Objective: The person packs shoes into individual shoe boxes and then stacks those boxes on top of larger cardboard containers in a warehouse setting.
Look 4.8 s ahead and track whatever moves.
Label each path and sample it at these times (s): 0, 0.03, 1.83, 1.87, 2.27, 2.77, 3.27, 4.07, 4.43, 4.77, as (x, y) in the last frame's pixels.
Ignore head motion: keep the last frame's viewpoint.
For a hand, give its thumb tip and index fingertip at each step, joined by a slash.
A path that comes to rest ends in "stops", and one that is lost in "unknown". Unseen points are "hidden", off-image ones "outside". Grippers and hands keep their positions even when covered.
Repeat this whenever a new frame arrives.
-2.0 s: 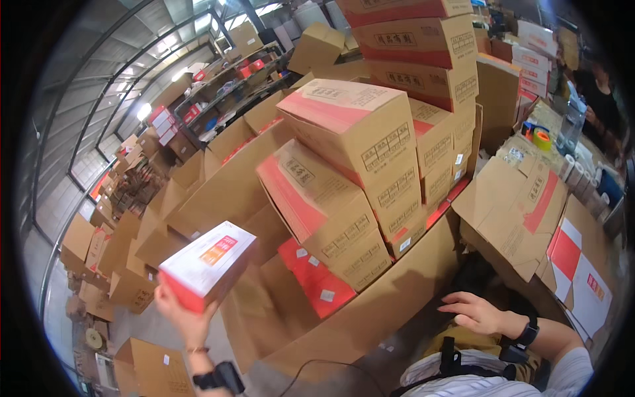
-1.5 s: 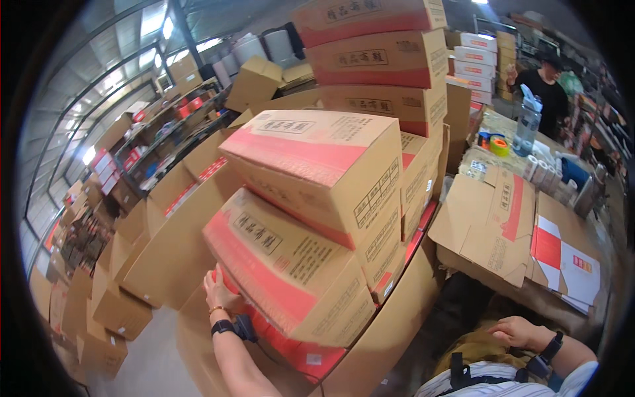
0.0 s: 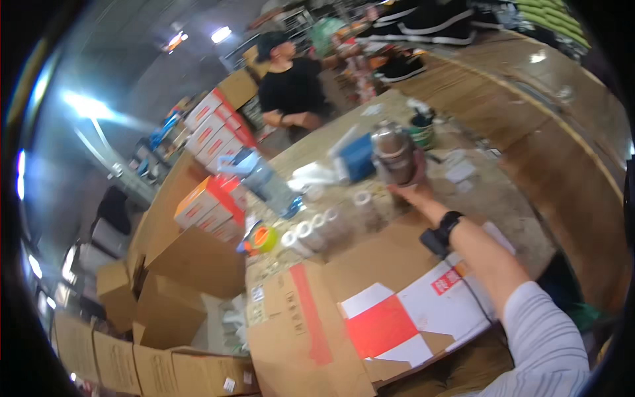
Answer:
steel thermos with gray handle: (396, 159) (394, 157) (444, 392) (444, 391) (453, 396) outside outside (459, 362) outside outside
steel thermos cup lid with white lining: (388, 135) (387, 135) (449, 343) (449, 336) (454, 320) (377, 297) (379, 314) stops
left hand: outside outside (451, 330)/(468, 314) (447, 333)/(462, 318) (452, 315)/(457, 283) (384, 287)/(367, 252) (396, 317)/(363, 296) (467, 312)/(449, 285) (463, 315)/(445, 282) (468, 331)/(427, 270)
right hand: (382, 190)/(408, 153) (385, 188)/(411, 150) (412, 317)/(415, 276) (414, 319)/(418, 280) (427, 330)/(440, 287) (424, 330)/(454, 288) (426, 336)/(454, 284) (427, 324)/(438, 282) (425, 332)/(447, 283) (425, 331)/(446, 282)

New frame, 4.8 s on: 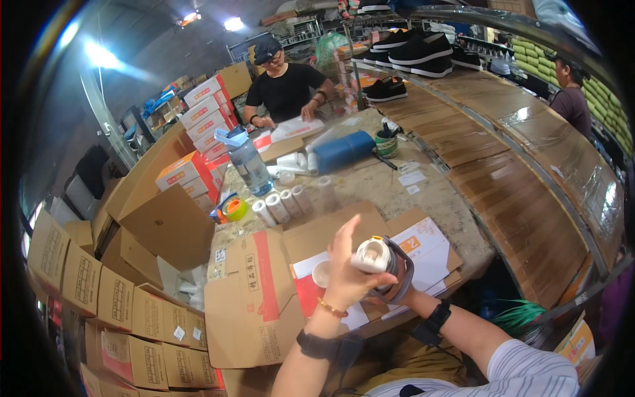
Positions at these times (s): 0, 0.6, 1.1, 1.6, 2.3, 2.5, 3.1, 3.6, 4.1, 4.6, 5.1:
steel thermos with gray handle: (384, 271) (389, 290) (385, 319) (384, 310) (394, 301) (395, 301) (388, 301) (386, 302) (387, 304) (392, 306) (381, 310)
steel thermos cup lid with white lining: (324, 275) (324, 275) (334, 272) (339, 275) stops
left hand: (399, 282)/(365, 226) (352, 286)/(332, 252) (346, 286)/(319, 267) (345, 285)/(327, 270) (349, 287)/(325, 270) (348, 288)/(325, 271) (350, 287)/(327, 270) (351, 288)/(327, 270) (349, 289)/(326, 270) (350, 287)/(326, 270) (344, 286)/(327, 270)
right hand: (365, 298)/(385, 251) (390, 317)/(390, 256) (396, 316)/(373, 302) (396, 282)/(360, 306) (400, 267)/(361, 306) (398, 268)/(359, 307) (386, 274)/(354, 308) (394, 269)/(354, 309) (386, 277)/(357, 309) (397, 273)/(359, 308) (389, 297)/(365, 293)

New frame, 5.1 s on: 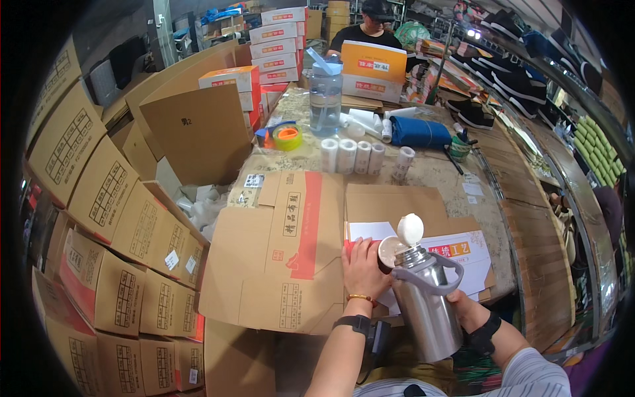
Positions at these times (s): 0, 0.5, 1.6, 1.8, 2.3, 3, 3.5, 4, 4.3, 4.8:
steel thermos with gray handle: (425, 303) (455, 246) (463, 240) (465, 239) (463, 243) (459, 243) (447, 237) (449, 237) stops
steel thermos cup lid with white lining: (391, 254) (389, 256) (380, 257) (380, 256) (379, 256) (379, 255) (382, 254) (449, 323) (456, 387) (492, 389)
left hand: (387, 265)/(378, 243) (394, 268)/(377, 243) (389, 268)/(369, 244) (391, 267)/(370, 242) (387, 266)/(368, 244) (392, 267)/(369, 242) (395, 266)/(370, 242) (464, 350)/(447, 293) (450, 370)/(455, 353) (474, 394)/(473, 392)
right hand: (444, 293)/(409, 280) (448, 270)/(468, 229) (486, 221)/(510, 204) (489, 220)/(511, 197) (480, 224)/(490, 197) (459, 276)/(492, 235) (423, 268)/(454, 235) (425, 264)/(456, 238) (426, 264)/(456, 238) (427, 263)/(460, 235)

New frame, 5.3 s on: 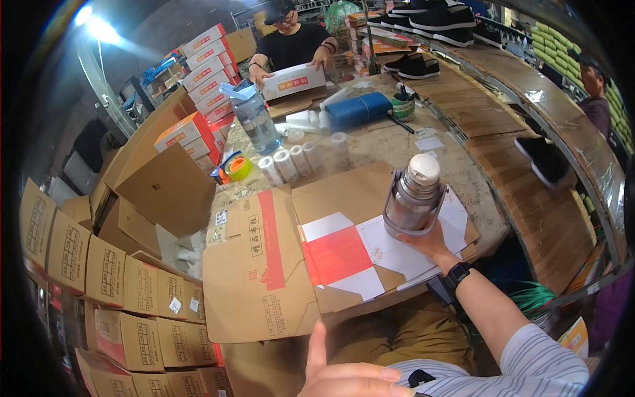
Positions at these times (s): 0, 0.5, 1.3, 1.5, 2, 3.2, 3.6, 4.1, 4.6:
steel thermos with gray handle: (414, 198) (413, 199) (410, 201) (413, 200) (392, 202) (390, 201) (390, 199) stops
steel thermos cup lid with white lining: hidden hidden (409, 386) (392, 374) hidden hidden hidden hidden hidden
left hand: outside outside outside/(342, 393) (379, 385)/(363, 367) (373, 384)/(352, 330) (369, 384)/(317, 304) (380, 346)/(350, 279) (419, 310)/(406, 241) (422, 314)/(412, 243)
right hand: (397, 237)/(424, 198) (397, 238)/(420, 202) (395, 239)/(420, 200) (400, 238)/(422, 199) (392, 237)/(418, 197) (387, 235)/(411, 194) (392, 235)/(410, 196) (388, 228)/(410, 192) (387, 234)/(413, 193)

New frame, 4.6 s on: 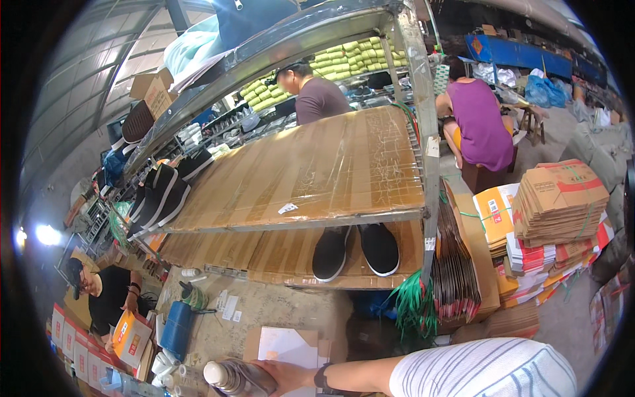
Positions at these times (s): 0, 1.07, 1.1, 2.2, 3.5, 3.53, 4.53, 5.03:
steel thermos with gray handle: (241, 379) (245, 379) (245, 379) (256, 363) (252, 373) stops

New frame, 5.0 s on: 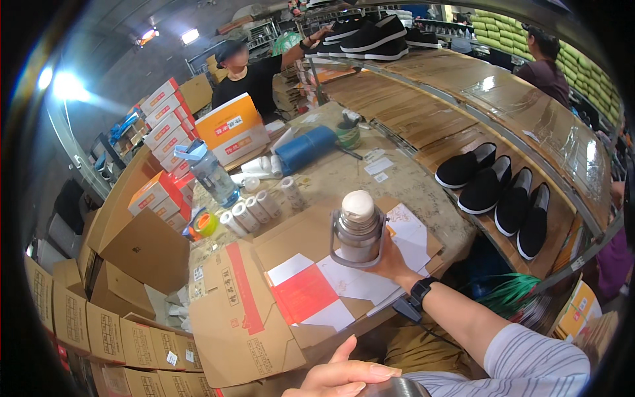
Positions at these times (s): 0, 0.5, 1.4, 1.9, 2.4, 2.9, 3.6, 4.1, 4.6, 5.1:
left hand: outside/(359, 384) outside/(343, 387) outside outside outside outside outside outside/(339, 392) outside/(319, 381) outside

